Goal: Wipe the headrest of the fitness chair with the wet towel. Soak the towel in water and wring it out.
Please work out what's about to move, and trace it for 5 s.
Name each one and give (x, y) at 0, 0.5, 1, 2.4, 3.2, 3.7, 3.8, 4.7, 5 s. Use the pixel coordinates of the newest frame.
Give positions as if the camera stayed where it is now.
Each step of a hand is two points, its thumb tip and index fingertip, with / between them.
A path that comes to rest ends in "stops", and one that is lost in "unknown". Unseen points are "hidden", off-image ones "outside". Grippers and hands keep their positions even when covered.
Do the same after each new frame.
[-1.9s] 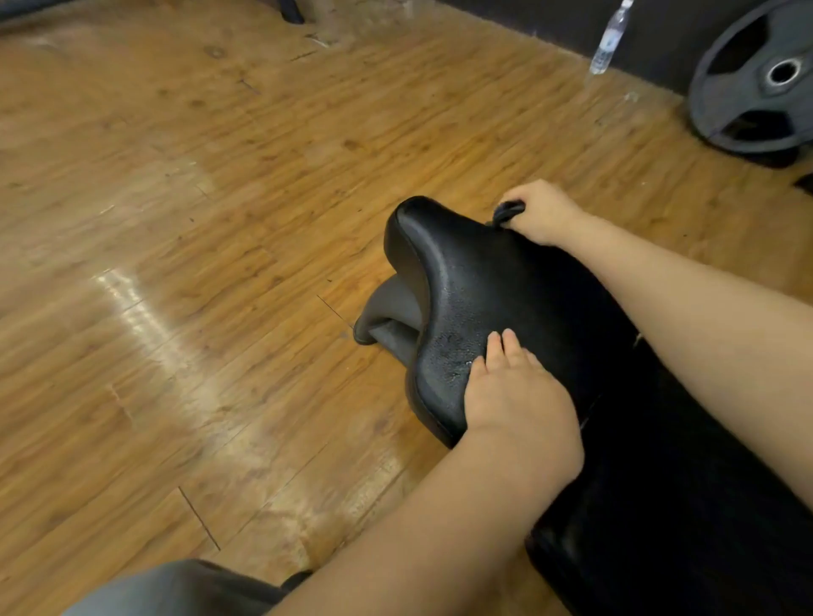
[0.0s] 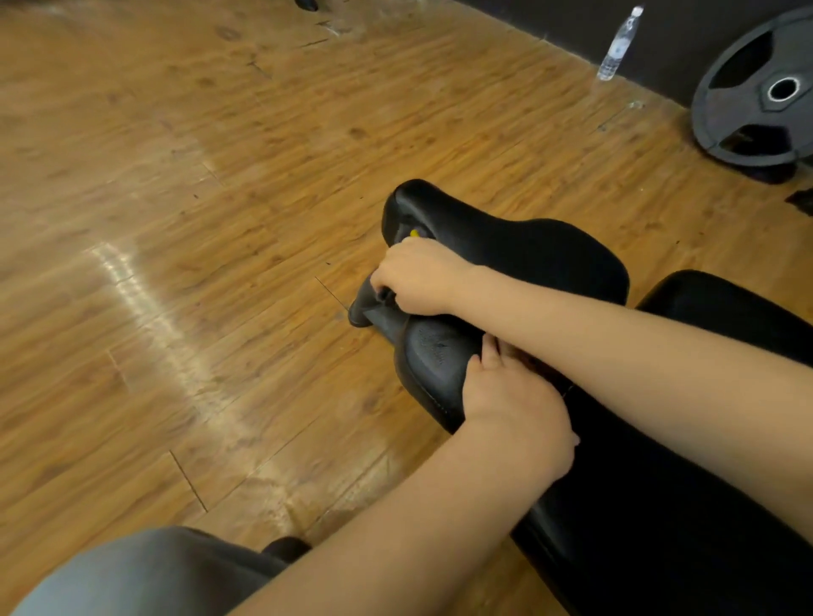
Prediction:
dark gray and yellow towel: (404, 254) (406, 167) (498, 199) (670, 436) outside (638, 435) (584, 420) outside outside
right hand: (391, 278)/(375, 283) (431, 159)/(415, 150) (500, 206)/(499, 201) (679, 425)/(674, 406) (812, 533)/(787, 482) (635, 422)/(643, 417) (578, 409)/(580, 401) outside outside

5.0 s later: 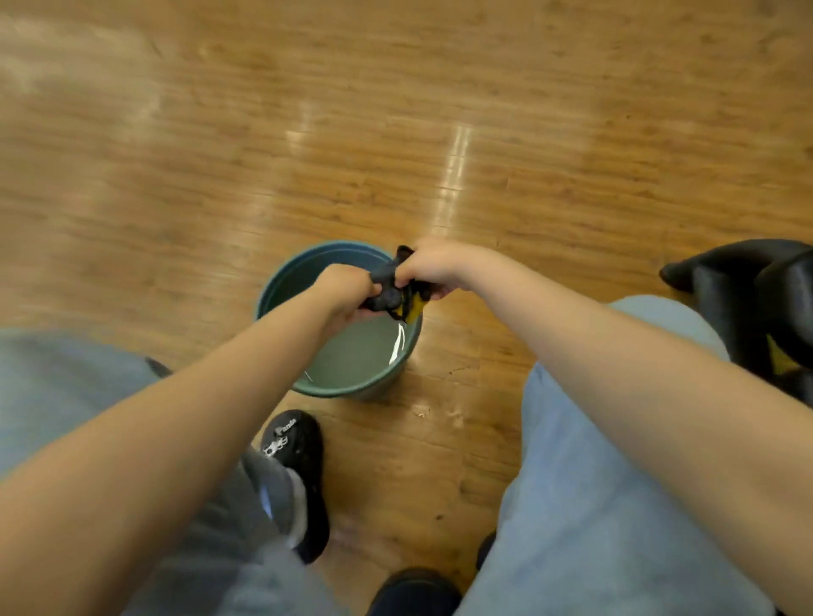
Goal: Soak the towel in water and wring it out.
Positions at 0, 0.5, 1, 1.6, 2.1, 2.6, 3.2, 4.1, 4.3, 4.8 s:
dark gray and yellow towel: (398, 290) (345, 316) (346, 331) (348, 327) (340, 320) (354, 351) (342, 325) (359, 341) (367, 316) (363, 328)
left hand: (375, 291)/(379, 283) (321, 319)/(329, 311) (338, 341)/(339, 332) (324, 316)/(336, 325) (325, 304)/(343, 307) (327, 318)/(340, 330) (332, 309)/(346, 312) (347, 296)/(339, 323) (356, 311)/(354, 293) (359, 320)/(355, 325)
right hand: (395, 283)/(399, 278) (347, 315)/(359, 306) (356, 318)/(350, 314) (365, 311)/(361, 308) (322, 293)/(330, 301) (341, 303)/(337, 323) (334, 300)/(324, 306) (351, 327)/(344, 333) (365, 303)/(362, 310) (339, 289)/(353, 317)

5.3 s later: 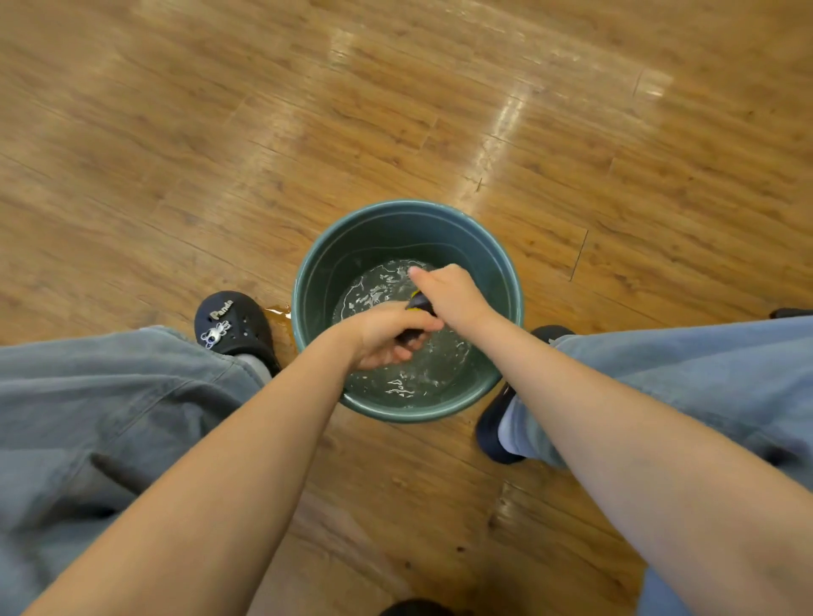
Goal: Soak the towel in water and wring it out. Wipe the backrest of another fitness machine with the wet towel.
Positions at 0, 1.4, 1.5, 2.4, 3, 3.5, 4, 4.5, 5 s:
dark gray and yellow towel: (417, 315) (401, 306) (393, 302) outside hidden hidden hidden hidden hidden
left hand: (440, 325)/(438, 324) (377, 291)/(382, 294) (369, 283)/(378, 284) outside unknown
right hand: (412, 268)/(423, 309) (394, 259)/(394, 290) (382, 258)/(373, 276) outside unknown

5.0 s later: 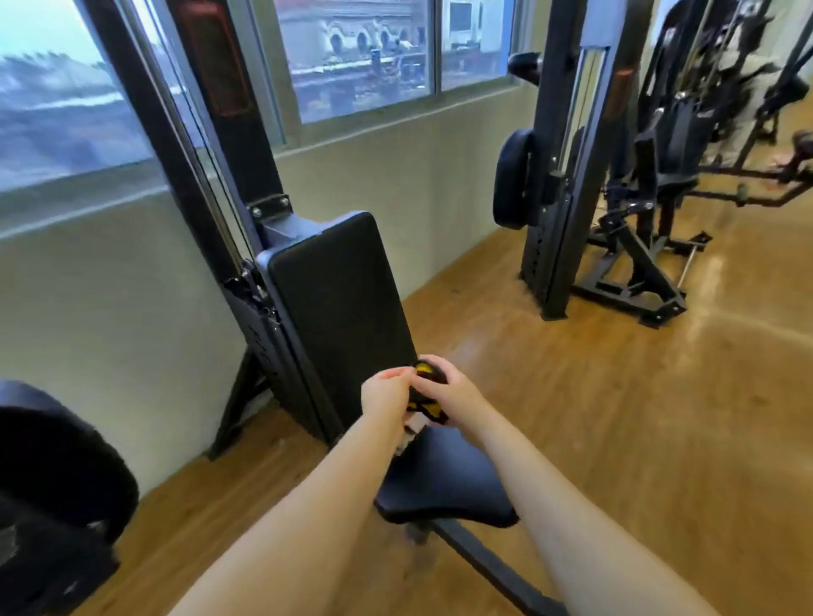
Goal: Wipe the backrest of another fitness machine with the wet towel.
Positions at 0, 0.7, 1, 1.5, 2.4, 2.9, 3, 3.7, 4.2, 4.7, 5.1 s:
dark gray and yellow towel: (427, 391) (367, 262) (283, 239) (316, 224) (329, 233) (296, 256) (297, 252) (287, 284) (296, 269) (349, 251) (382, 250)
left hand: (415, 374)/(417, 368) (272, 218)/(283, 220) (266, 226)/(281, 227) (270, 230)/(285, 230) (285, 229)/(304, 231) (286, 228)/(301, 229) (283, 231)/(300, 231) (289, 229)/(302, 234) stops
right hand: (411, 375)/(415, 359) (356, 263)/(362, 249) (281, 241)/(276, 230) (313, 227)/(306, 215) (329, 236)/(329, 225) (293, 256)/(292, 249) (292, 255)/(292, 244) (288, 282)/(286, 275) (299, 270)/(296, 261) (347, 256)/(343, 248) (379, 255)/(376, 248)

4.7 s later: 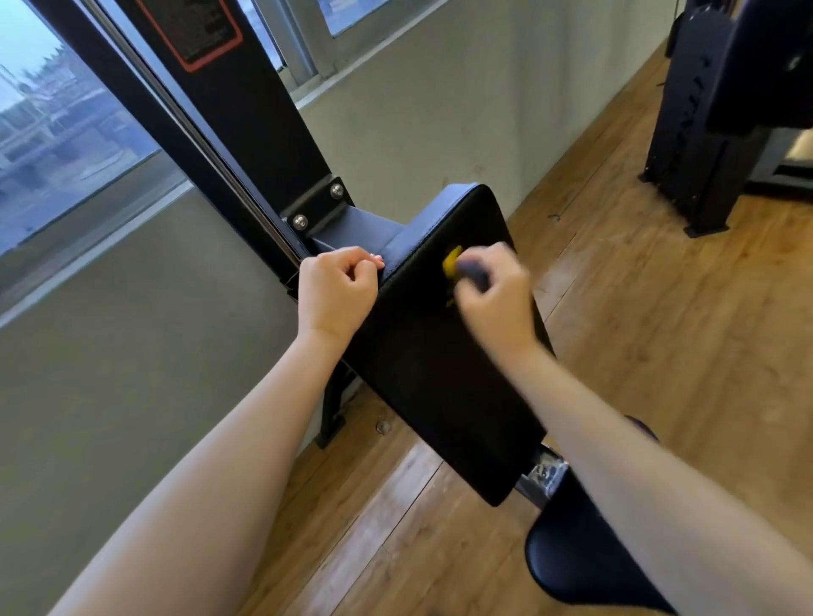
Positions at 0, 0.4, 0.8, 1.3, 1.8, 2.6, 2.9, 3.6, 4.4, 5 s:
dark gray and yellow towel: (465, 272) (512, 245) (391, 385) (417, 345) (520, 266) (439, 244) (504, 193) (499, 292) (457, 354) (528, 301)
left hand: (357, 259)/(382, 263) (357, 261)/(382, 268) (364, 263)/(381, 276) (386, 267)/(396, 245) (390, 272)/(406, 251) (373, 265)/(392, 270) (371, 263)/(392, 253) (393, 275)/(406, 252) (395, 280)/(397, 259) (398, 272)/(397, 252)
right hand: (463, 281)/(453, 268) (508, 254)/(500, 241) (394, 386)/(385, 377) (424, 346)/(413, 331) (521, 269)/(519, 255) (441, 252)/(427, 237) (512, 192)/(502, 185) (494, 300)/(491, 284) (458, 358)/(452, 341) (527, 298)/(527, 283)

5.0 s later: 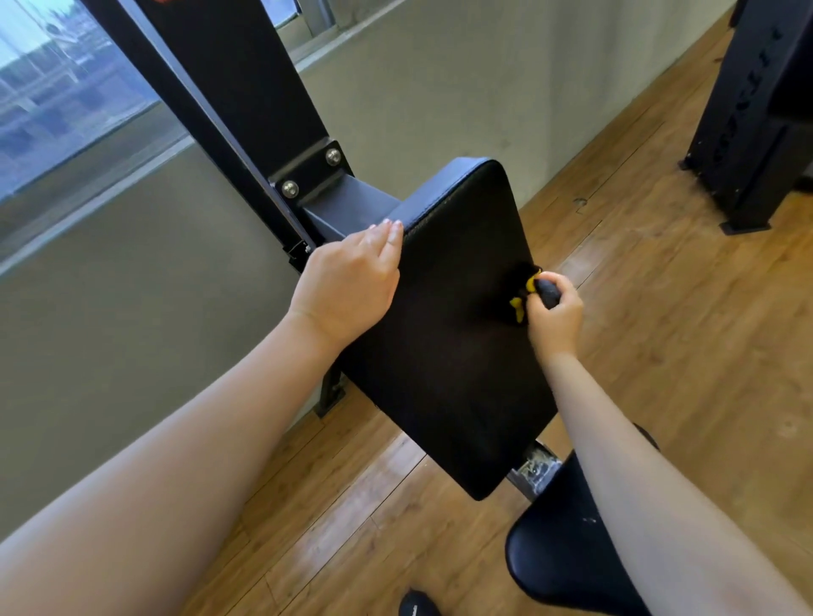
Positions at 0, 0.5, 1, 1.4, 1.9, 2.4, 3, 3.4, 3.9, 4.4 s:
dark gray and yellow towel: (535, 295) (437, 377) (405, 420) (543, 301) (412, 425) (476, 375) (548, 321) (456, 419) (557, 332) (444, 461)
right hand: (533, 292)/(535, 275) (442, 380)/(432, 371) (417, 420)/(406, 404) (538, 306)/(538, 289) (421, 428)/(411, 419) (479, 388)/(473, 367) (549, 320)/(547, 305) (453, 421)/(448, 411) (558, 338)/(554, 326) (438, 463)/(433, 451)

